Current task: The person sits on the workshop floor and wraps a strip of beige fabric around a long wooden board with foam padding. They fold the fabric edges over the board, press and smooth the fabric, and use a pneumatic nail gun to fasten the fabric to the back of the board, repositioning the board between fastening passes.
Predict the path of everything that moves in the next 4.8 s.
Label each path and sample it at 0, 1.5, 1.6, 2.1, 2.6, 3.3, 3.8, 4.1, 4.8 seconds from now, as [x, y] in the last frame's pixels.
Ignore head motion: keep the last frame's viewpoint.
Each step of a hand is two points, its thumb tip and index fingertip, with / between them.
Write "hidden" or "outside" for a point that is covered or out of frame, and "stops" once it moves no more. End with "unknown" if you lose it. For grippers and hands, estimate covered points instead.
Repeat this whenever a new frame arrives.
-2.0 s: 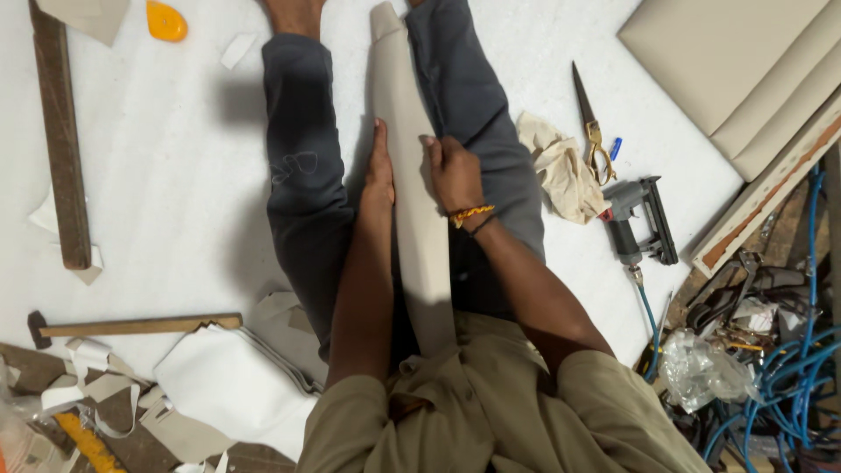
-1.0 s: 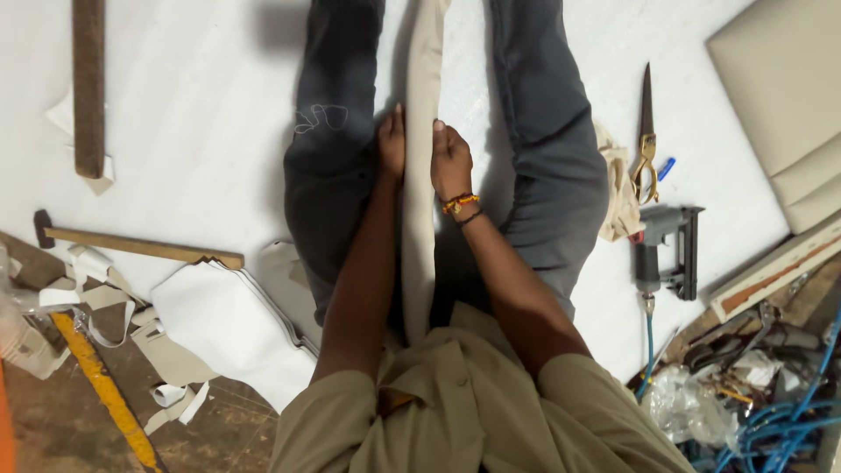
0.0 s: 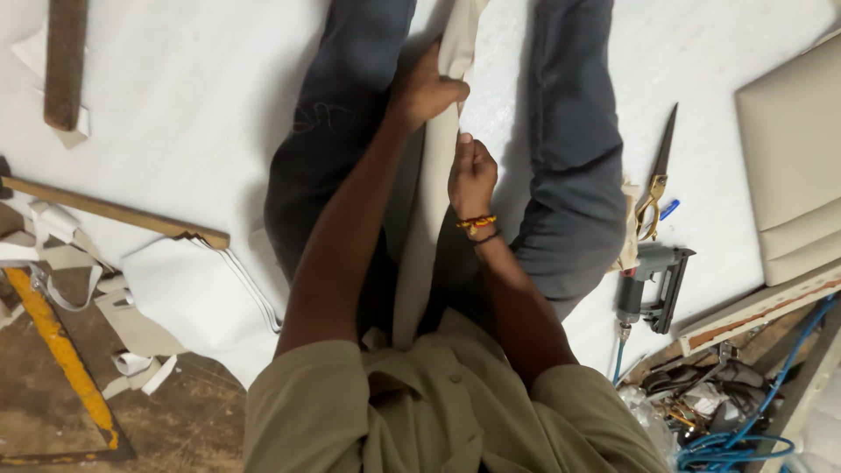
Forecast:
long board wrapped in beige fabric: [438, 155] [438, 143] [439, 140] [427, 159] [430, 154] [425, 168] [432, 169] [433, 163] [432, 162]
gray and red pneumatic nail gun: [650, 284] [650, 284] [650, 284] [650, 284] [650, 284] [650, 284] [675, 286] [690, 271] [692, 259]
left hand: [460, 93]/[451, 44] [434, 204]/[421, 137] [434, 208]/[421, 141] [442, 172]/[411, 107] [444, 173]/[427, 104] [452, 119]/[427, 74] [450, 124]/[438, 65] [453, 114]/[437, 55] [453, 114]/[439, 56]
right hand: [466, 133]/[456, 161] [456, 127]/[447, 151] [457, 128]/[451, 152] [439, 96]/[440, 119] [451, 98]/[444, 119] [451, 92]/[438, 119] [631, 203]/[645, 215] [634, 210]/[654, 209] [656, 212]/[679, 209]

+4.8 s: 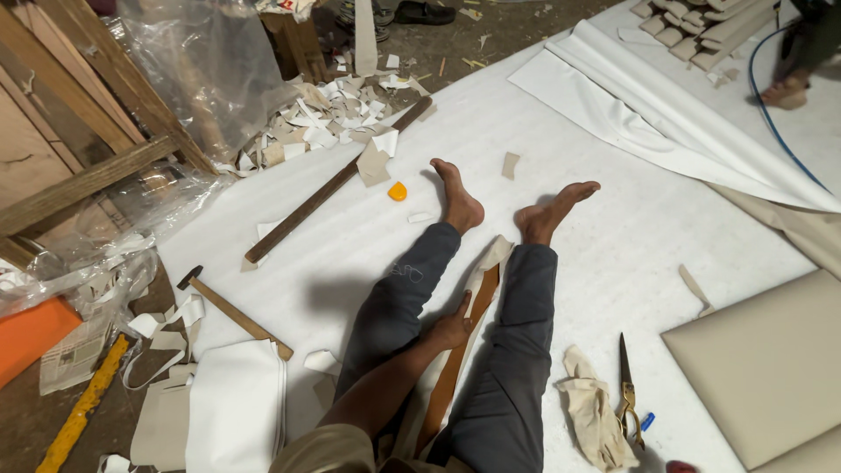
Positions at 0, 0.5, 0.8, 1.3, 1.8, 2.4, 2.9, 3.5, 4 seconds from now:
long board wrapped in beige fabric: [455, 352] [452, 360] [455, 361] [459, 376] [459, 378] [455, 367] [457, 340] [456, 404] [452, 414]
gray and red pneumatic nail gun: [677, 468] [607, 388] [541, 346] [497, 335] [492, 330] [613, 462] outside outside outside
left hand: [474, 320]/[470, 286] [469, 330]/[464, 298] [467, 337]/[463, 303] [465, 360]/[459, 322] [468, 361]/[459, 321] [473, 329]/[464, 315] [470, 343]/[464, 292] [427, 457]/[441, 390] [488, 416]/[502, 355]
right hand: [643, 441]/[663, 442] [615, 402]/[622, 405] [549, 371]/[543, 349] [508, 368]/[504, 351] [505, 364]/[508, 351] outside outside/[598, 471] [569, 318]/[553, 308] [564, 319]/[549, 318]

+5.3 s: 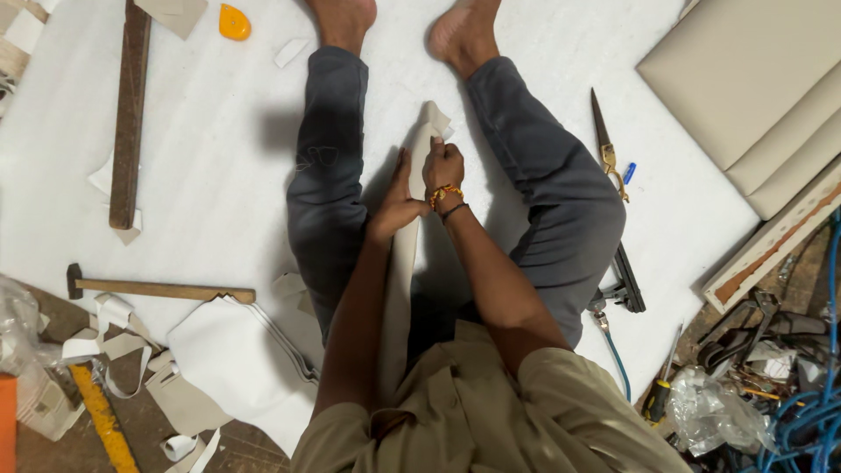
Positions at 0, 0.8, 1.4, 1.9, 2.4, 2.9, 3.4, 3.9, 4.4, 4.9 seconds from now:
long board wrapped in beige fabric: [406, 247] [402, 243] [397, 235] [398, 223] [398, 222] [401, 220] [400, 222] [420, 215] [455, 239] [453, 240]
gray and red pneumatic nail gun: [620, 281] [620, 281] [620, 281] [620, 281] [620, 281] [620, 281] [621, 257] [621, 228] [622, 192] [569, 157]
left hand: [428, 205]/[406, 143] [427, 173]/[418, 130] [421, 151]/[425, 124] [417, 139]/[420, 118] [421, 154]/[414, 111] [414, 146]/[415, 111] [414, 148]/[413, 111] [442, 151]/[447, 112] [485, 190]/[491, 144] [481, 184]/[488, 164]
right hand: [438, 125]/[430, 151] [431, 134]/[418, 156] [412, 136]/[414, 143] [414, 117]/[405, 130] [411, 120]/[407, 136] [563, 205]/[569, 215] unknown

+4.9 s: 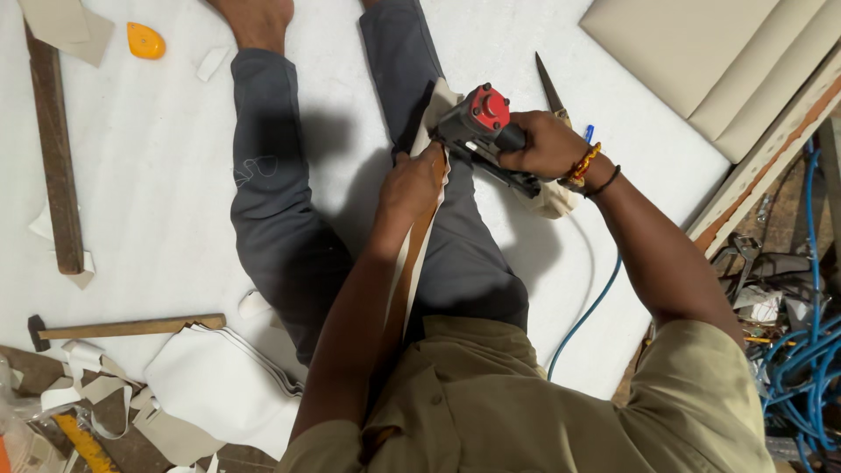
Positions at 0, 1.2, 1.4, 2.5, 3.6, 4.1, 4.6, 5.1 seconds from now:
gray and red pneumatic nail gun: [486, 138] [544, 147] [565, 198] [542, 219] stops
left hand: [434, 172]/[439, 150] [430, 160]/[428, 114] [439, 146]/[420, 96] [440, 217]/[413, 144] [437, 213]/[419, 125] [425, 209]/[437, 133] [421, 199]/[429, 136] [425, 209]/[430, 142]
right hand: [504, 161]/[501, 140] [537, 174]/[550, 142] [541, 219]/[546, 202] [457, 136]/[439, 160] [455, 137]/[444, 158] [446, 141]/[438, 160] [437, 139]/[430, 158] [510, 244]/[533, 226]

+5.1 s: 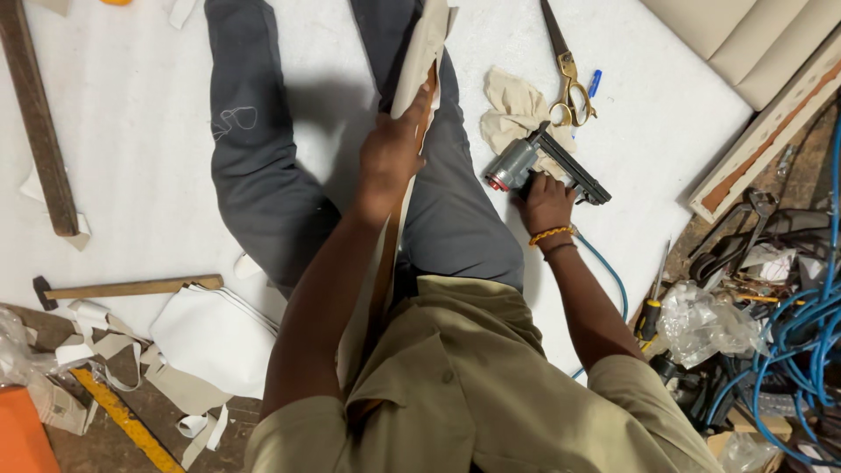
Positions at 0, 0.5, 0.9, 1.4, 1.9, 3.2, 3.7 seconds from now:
long board wrapped in beige fabric: [398, 191] [395, 191] [398, 197] [404, 174] [403, 168] [410, 173] [400, 168]
gray and red pneumatic nail gun: [541, 168] [493, 94] [471, 95] [545, 130] [539, 162] stops
left hand: [420, 163]/[423, 89] [421, 162]/[420, 86] [421, 161]/[417, 96] [431, 148]/[430, 64] [422, 162]/[392, 90] [423, 164]/[401, 79] [413, 138]/[403, 52]
right hand: [512, 201]/[536, 182] [508, 121]/[509, 92] [491, 117]/[491, 98] [535, 157]/[546, 136] [462, 106]/[458, 107] [441, 66]/[439, 94] [430, 59]/[426, 85]

